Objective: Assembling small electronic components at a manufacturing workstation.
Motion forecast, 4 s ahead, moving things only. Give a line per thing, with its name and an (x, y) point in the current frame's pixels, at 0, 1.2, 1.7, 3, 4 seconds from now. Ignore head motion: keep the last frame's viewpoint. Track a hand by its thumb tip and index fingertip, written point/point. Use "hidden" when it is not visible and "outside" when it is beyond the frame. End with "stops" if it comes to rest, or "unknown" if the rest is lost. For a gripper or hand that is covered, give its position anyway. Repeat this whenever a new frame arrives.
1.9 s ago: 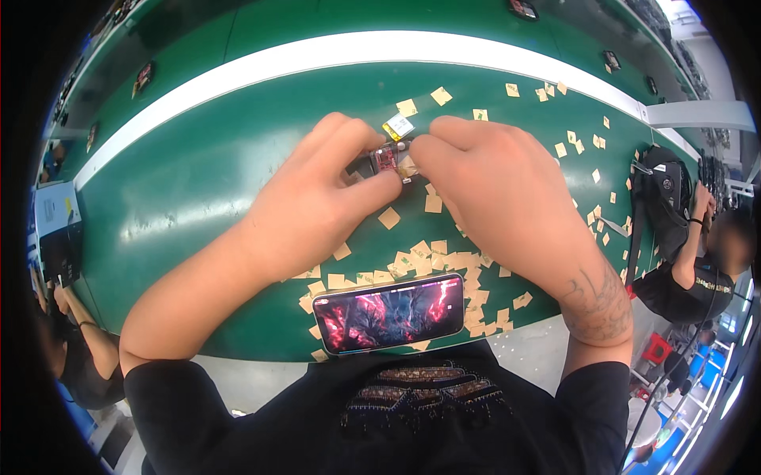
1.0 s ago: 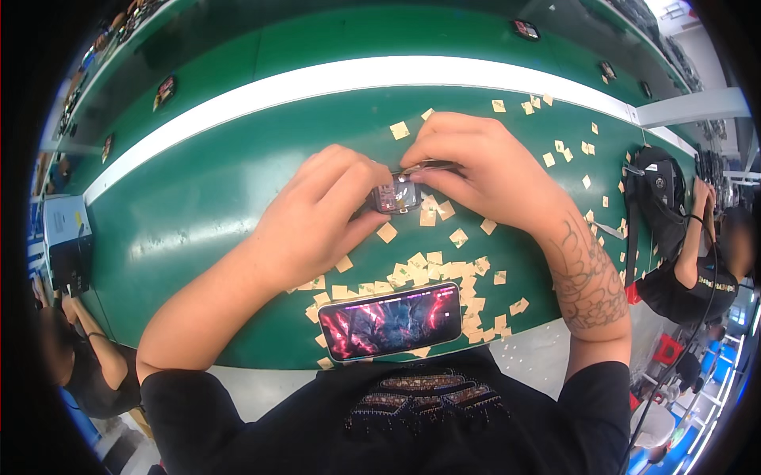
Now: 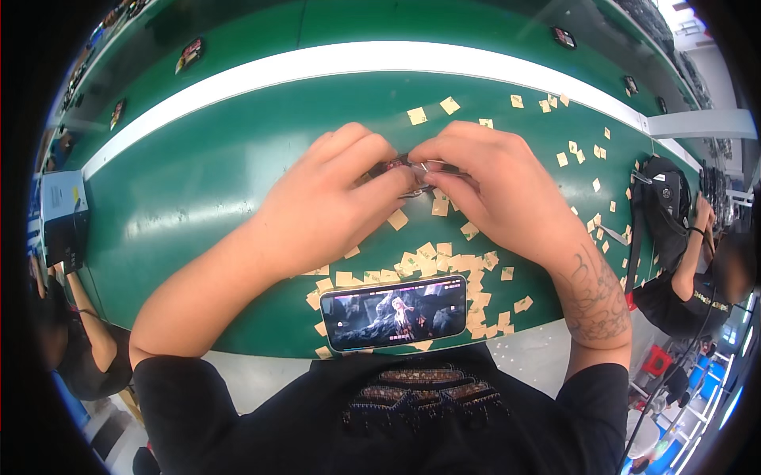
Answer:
small black device casing with battery: (404, 178) (401, 183) (412, 176) (437, 99) (488, 6)
small black device casing with battery: (190, 53) (190, 53) (190, 53) (190, 53) (421, 151)
metal tweezers: (447, 170) (449, 170) (449, 153) (480, 105) hidden
left hand: (384, 202)/(405, 176) (389, 200)/(405, 165) (381, 207)/(408, 176) (411, 88)/(416, 65) (384, 146)/(416, 109)
right hand: (434, 175)/(424, 164) (424, 173)/(419, 160) (425, 175)/(426, 158) (443, 110)/(446, 92) (451, 116)/(434, 108)

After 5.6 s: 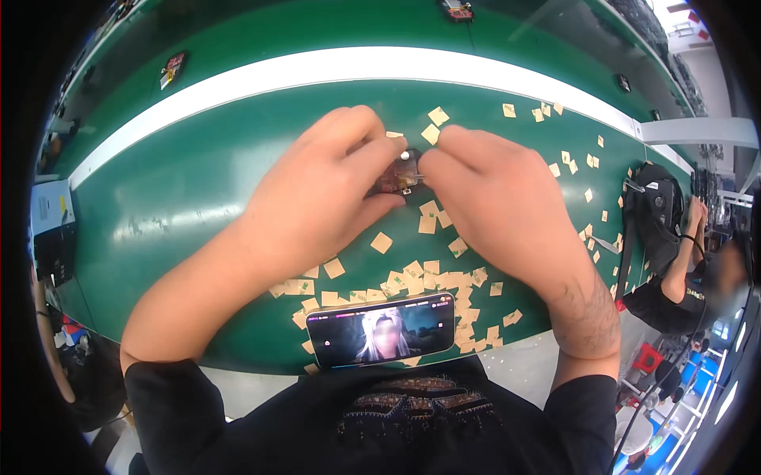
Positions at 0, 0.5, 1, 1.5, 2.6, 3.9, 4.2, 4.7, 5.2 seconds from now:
small black device casing with battery: (398, 173) (400, 174) (405, 177) (403, 179) (398, 177) (394, 185) (393, 183) (390, 187) (391, 191)
metal tweezers: (417, 176) (446, 171) (470, 159) (452, 165) (471, 146) (433, 167) (445, 164) (442, 159) (433, 145)
left hand: (387, 198)/(404, 145) (380, 197)/(404, 148) (376, 202)/(397, 177) (378, 206)/(399, 181) (376, 192)/(394, 172) (376, 196)/(391, 169) (377, 195)/(390, 156) (382, 194)/(400, 148) (384, 192)/(403, 142)
right hand: (443, 188)/(438, 176) (443, 175)/(429, 155) (441, 172)/(434, 152) (431, 173)/(421, 154) (437, 163)/(426, 138) (418, 175)/(410, 155) (416, 175)/(415, 155) (417, 170)/(418, 160) (415, 168)/(411, 157)

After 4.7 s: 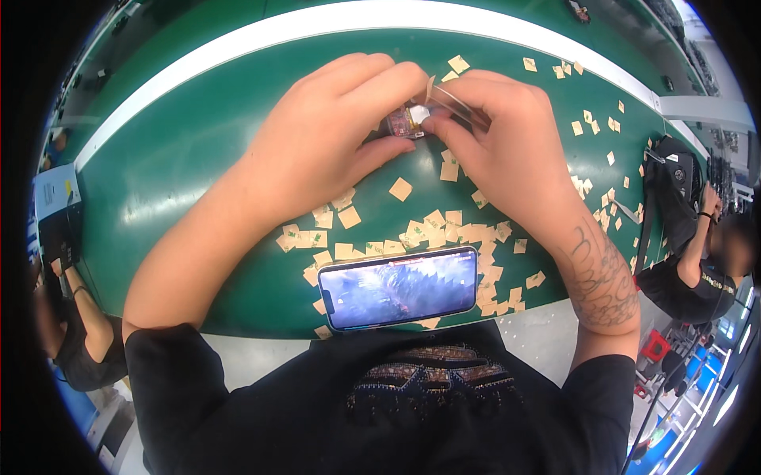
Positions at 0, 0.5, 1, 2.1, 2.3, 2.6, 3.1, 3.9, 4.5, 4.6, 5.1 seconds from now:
small black device casing with battery: (407, 121) (410, 125) (421, 122) outside outside outside stops
small black device casing with battery: (206, 1) (206, 1) hidden hidden hidden outside (409, 97) (394, 111) (400, 117) (397, 117) (404, 111)
metal tweezers: (459, 107) (449, 94) (476, 83) hidden hidden hidden hidden (423, 123) (467, 104) (472, 103) (476, 126)
left hand: (397, 144)/(415, 93) (399, 142)/(418, 86) (395, 143)/(413, 122) outside outside outside (405, 105)/(429, 72) (380, 150)/(401, 94) (381, 143)/(403, 91) (378, 141)/(403, 89) (378, 150)/(400, 117)
right hand: (433, 118)/(434, 107) (431, 117)/(426, 107) (438, 112)/(433, 90) (477, 50)/(479, 47) (486, 36)/(478, 35) (487, 32)/(488, 39) (486, 43)/(480, 44) (450, 129)/(428, 110) (448, 112)/(436, 95) (450, 112)/(437, 90) (447, 128)/(435, 105)

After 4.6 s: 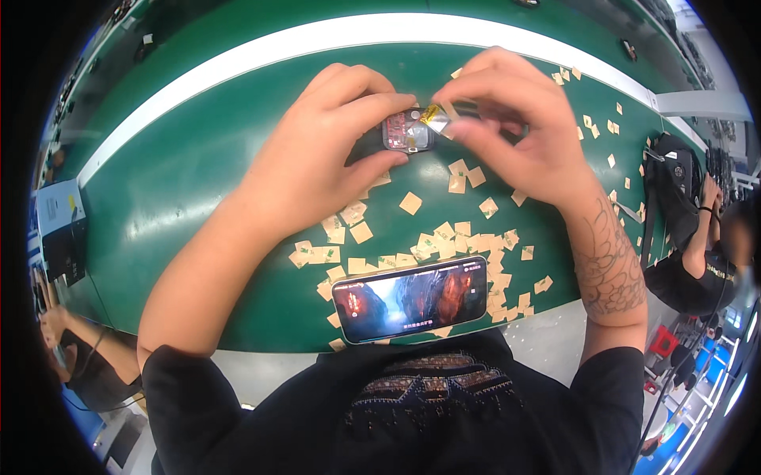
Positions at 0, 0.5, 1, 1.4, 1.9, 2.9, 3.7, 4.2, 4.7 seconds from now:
small black device casing with battery: (408, 131) (416, 124) (420, 125) (406, 126) (401, 134) (413, 143) (429, 141) outside outside
small black device casing with battery: (144, 47) (144, 47) (144, 47) (144, 47) (144, 47) (144, 47) (144, 47) (144, 47) outside
metal tweezers: (478, 114) (483, 135) (477, 136) (459, 145) (456, 142) (448, 115) (457, 121) (472, 76) hidden
left hand: (386, 153)/(410, 102) (387, 162)/(408, 129) (384, 158)/(403, 131) (383, 157)/(403, 130) (387, 162)/(409, 108) (388, 154)/(413, 94) (392, 140)/(397, 98) (367, 4)/outside outside
right hand: (457, 123)/(444, 102) (454, 138)/(442, 116) (449, 141)/(434, 117) (433, 140)/(421, 115) (435, 143)/(420, 117) (425, 125)/(417, 114) (415, 133)/(415, 120) (448, 80)/(457, 66) (468, 71)/(461, 66)

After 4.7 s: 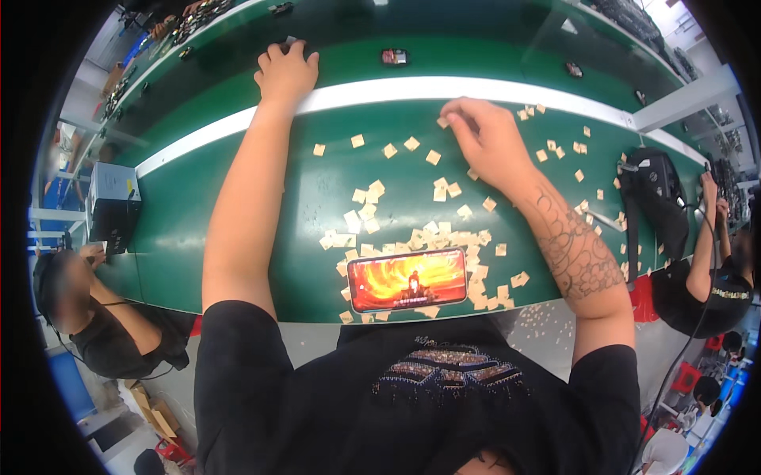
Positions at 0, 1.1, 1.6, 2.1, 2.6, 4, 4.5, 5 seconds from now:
small black device casing with battery: (291, 46) (382, 124) (386, 137) (377, 137) (384, 139) (366, 153) (366, 161) (376, 166)
metal tweezers: hidden hidden hidden (426, 156) (397, 159) (398, 166) (414, 175) (420, 170)
left hand: (313, 59)/(303, 42) (383, 156)/(389, 120) (380, 176)/(384, 138) (386, 177)/(384, 142) (376, 189)/(384, 134) (386, 196)/(378, 156) (393, 201)/(378, 165) (376, 199)/(386, 177)
right hand: (451, 119)/(446, 116) (445, 119)/(438, 115) (445, 123)/(433, 109) (427, 160)/(422, 149) (412, 162)/(402, 153) (421, 188)/(407, 173) (415, 176)/(408, 167) (429, 180)/(423, 177)

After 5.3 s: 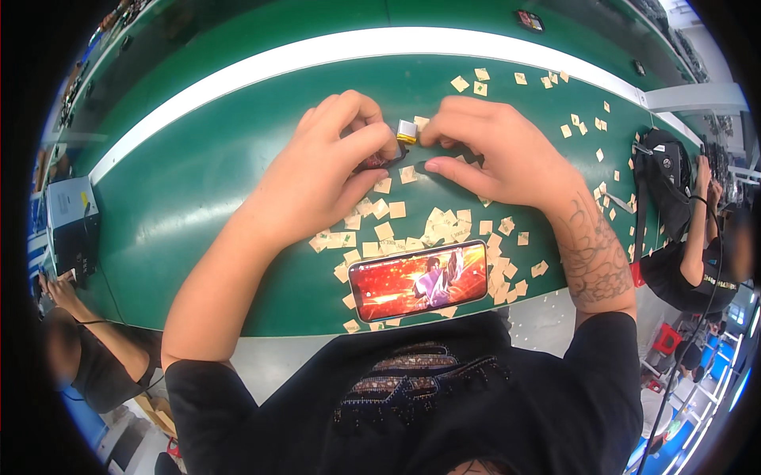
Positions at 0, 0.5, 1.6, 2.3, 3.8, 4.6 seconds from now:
metal tweezers: (432, 143) (438, 137) (455, 134) (435, 143) (443, 128) (447, 129)
left hand: (370, 174)/(381, 153) (372, 174)/(380, 133) (374, 176)/(386, 152) (378, 175)/(386, 143) (376, 172)/(391, 149) (382, 152)/(385, 128)
right hand: (436, 170)/(434, 150) (416, 147)/(408, 121) (427, 145)/(416, 132) (418, 146)/(405, 137) (415, 137)/(415, 118) (402, 143)/(403, 133)

